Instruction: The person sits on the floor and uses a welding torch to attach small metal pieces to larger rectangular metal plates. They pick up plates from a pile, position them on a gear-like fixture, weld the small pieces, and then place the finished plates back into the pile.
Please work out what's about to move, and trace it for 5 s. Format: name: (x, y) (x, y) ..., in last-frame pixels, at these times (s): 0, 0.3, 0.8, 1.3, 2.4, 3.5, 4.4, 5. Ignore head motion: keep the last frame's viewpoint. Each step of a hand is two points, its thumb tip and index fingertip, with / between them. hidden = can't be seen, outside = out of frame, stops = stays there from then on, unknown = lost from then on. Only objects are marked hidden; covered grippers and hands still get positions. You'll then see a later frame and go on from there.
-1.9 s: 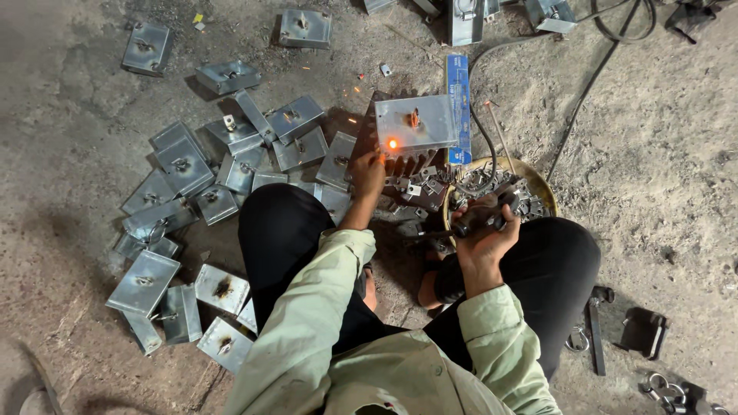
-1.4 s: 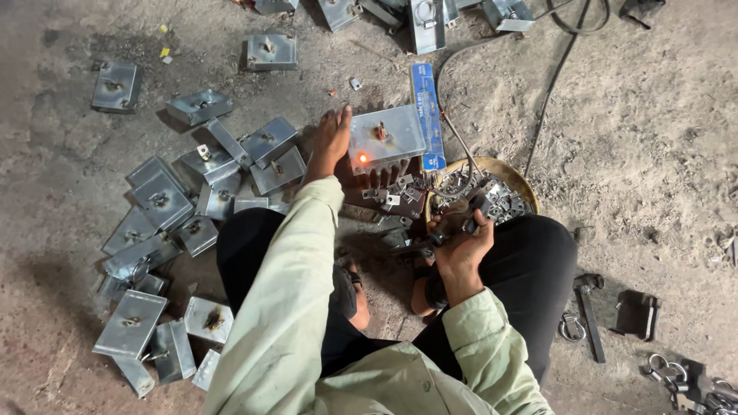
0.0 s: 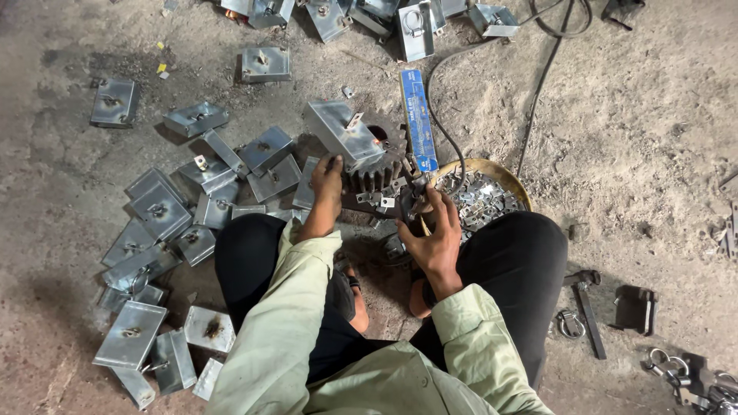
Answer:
welding electrode holder: (414, 196) (410, 198) (409, 205) (412, 195) (449, 182) (452, 183) (446, 183) (426, 190)
rectangular metal plate with center lug: (345, 133) (348, 133) (346, 130) (344, 127) (360, 141) (372, 143) (379, 142) (379, 142)
small metal tab with hole: (384, 143) (385, 146) hidden hidden (395, 119) (395, 114) (400, 111) (400, 111)
small metal tab with hole: hidden hidden hidden hidden hidden (357, 183) (346, 171) (349, 173)
left hand: (340, 158)/(339, 154) (341, 162)/(341, 154) (342, 162)/(346, 160) (343, 163)/(344, 166) (376, 170)/(376, 173) (355, 183)/(345, 165) (351, 170)/(345, 168) (350, 172)/(346, 172)
right hand: (401, 223)/(431, 186) (398, 221)/(427, 183) (397, 217)/(417, 181) (400, 216)/(420, 180) (425, 202)/(466, 182) (433, 202)/(464, 185) (426, 204)/(456, 185) (409, 211)/(440, 187)

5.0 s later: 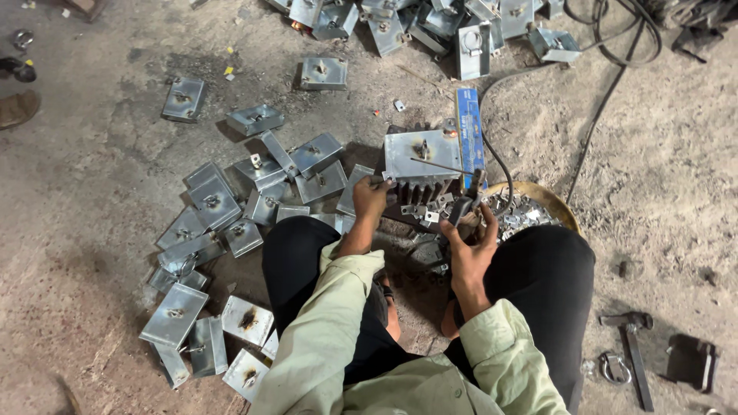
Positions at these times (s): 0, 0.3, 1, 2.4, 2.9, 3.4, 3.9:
welding electrode holder: (465, 205) (458, 206) (465, 211) (479, 202) (475, 201) (459, 207) (455, 200)
small white packet: hidden hidden hidden (254, 156) (188, 150) hidden hidden
left hand: (390, 180)/(387, 180) (389, 180)/(388, 184) (390, 181)/(388, 182) (259, 172)/(174, 168) (183, 151)/(180, 149) (386, 182)/(384, 183) (388, 192)/(386, 193)
right hand: (445, 224)/(479, 205) (440, 225)/(475, 205) (443, 232)/(478, 209) (457, 217)/(489, 198) (451, 217)/(483, 197) (438, 225)/(467, 202) (434, 224)/(461, 200)

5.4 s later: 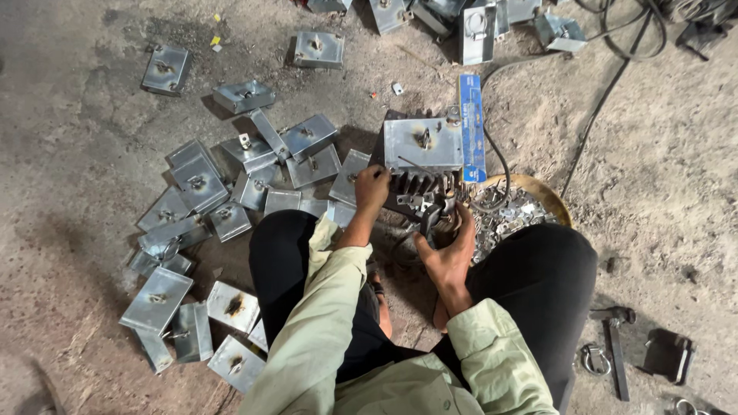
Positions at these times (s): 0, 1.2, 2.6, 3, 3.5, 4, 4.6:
welding electrode holder: (437, 216) (429, 218) (431, 224) (432, 221) (433, 219) (435, 219) (498, 232)
left hand: (387, 170)/(387, 177) (386, 172)/(386, 177) (385, 172)/(384, 176) (382, 174)/(379, 173) (379, 171)/(377, 168) (377, 176)/(370, 171) (376, 179)/(379, 177)
right hand: (418, 234)/(460, 203) (414, 238)/(453, 206) (414, 239)/(454, 210) (411, 238)/(445, 206) (411, 238)/(445, 206) (410, 236)/(446, 200) (519, 227)/(499, 216)

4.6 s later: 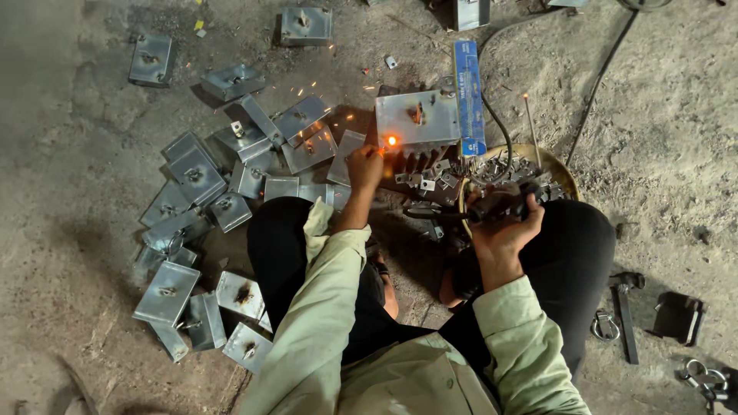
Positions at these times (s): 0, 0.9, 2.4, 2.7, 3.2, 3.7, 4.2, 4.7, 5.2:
welding electrode holder: (505, 203) (516, 200) (493, 175) (467, 177) (463, 187) (466, 178) (471, 175) (505, 170) (510, 167)
rectangular metal plate with center lug: (416, 118) (416, 118) (399, 95) (402, 97) (405, 92) (408, 86) (403, 90) (403, 101) (400, 106)
small metal tab with hole: (447, 85) (447, 85) (361, 62) (365, 58) hidden hidden hidden (364, 68) hidden
small metal tab with hole: (385, 148) (386, 136) (439, 117) (441, 117) hidden hidden hidden hidden hidden
left hand: (376, 152)/(379, 149) (368, 80)/(362, 90) (387, 131)/(389, 126) (393, 133)/(393, 124) (395, 138)/(394, 127) (398, 132)/(393, 119) (400, 131)/(396, 122) (395, 137)/(395, 130) (395, 139)/(395, 127)
right hand: (528, 197)/(506, 185) (539, 198)/(517, 186) (467, 195)/(512, 168) (448, 203)/(493, 165) (443, 201)/(480, 165) (450, 197)/(475, 156) (453, 196)/(479, 157) (471, 186)/(526, 162) (482, 185)/(533, 168)

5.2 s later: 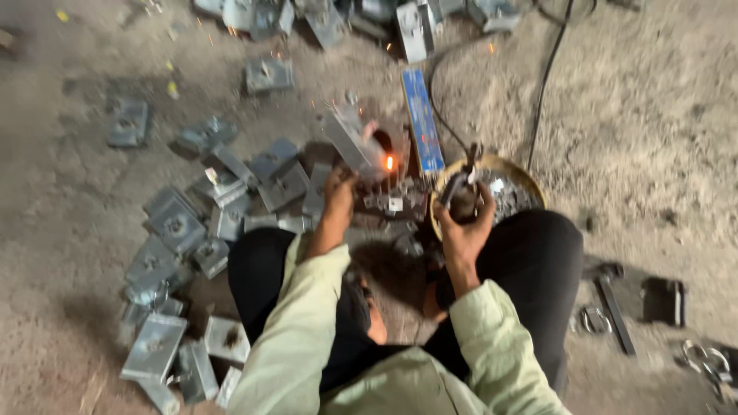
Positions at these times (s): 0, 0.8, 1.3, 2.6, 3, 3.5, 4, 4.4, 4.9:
welding electrode holder: (458, 182) (454, 190) (465, 191) (444, 177) (436, 171) (437, 156) (441, 187) (473, 194) (478, 197)
rectangular metal plate with center lug: (356, 141) outside hidden hidden hidden hidden hidden hidden hidden
rectangular metal plate with center lug: hidden hidden hidden (312, 354) (326, 342) (325, 342) (220, 164) (363, 99) (376, 135)
left hand: (357, 170)/(356, 160) outside (250, 256)/(250, 247) (293, 379)/(277, 376) (275, 324)/(265, 364) (266, 317)/(262, 351) (239, 202)/(217, 200) (339, 153)/(314, 97) (355, 157)/(343, 132)
right hand: (436, 202)/(478, 180) (435, 213)/(472, 192) (449, 214)/(480, 192) (436, 204)/(457, 177) (429, 196)/(448, 172) (426, 182)/(451, 154) (431, 199)/(458, 179) (457, 209)/(485, 195) (466, 209)/(492, 197)

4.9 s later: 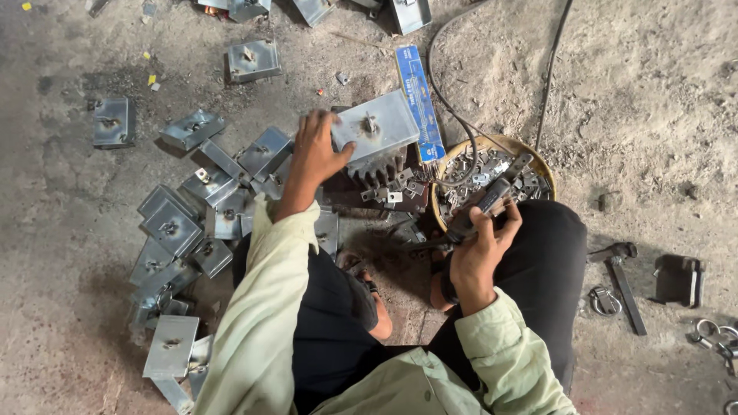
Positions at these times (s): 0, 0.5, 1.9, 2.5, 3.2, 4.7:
welding electrode holder: (489, 198) (491, 193) (412, 192) (396, 202) stops
left hand: (353, 154)/(338, 127) (372, 199)/(363, 190) (352, 165)/(352, 167) (352, 162)/(350, 162) (350, 162)/(350, 161) (349, 167)/(344, 169)
right hand: (478, 212)/(504, 197) (480, 204)/(506, 191) (395, 224)/(438, 184) (385, 230)/(421, 191) (380, 230)/(414, 190) (380, 229)/(406, 189)

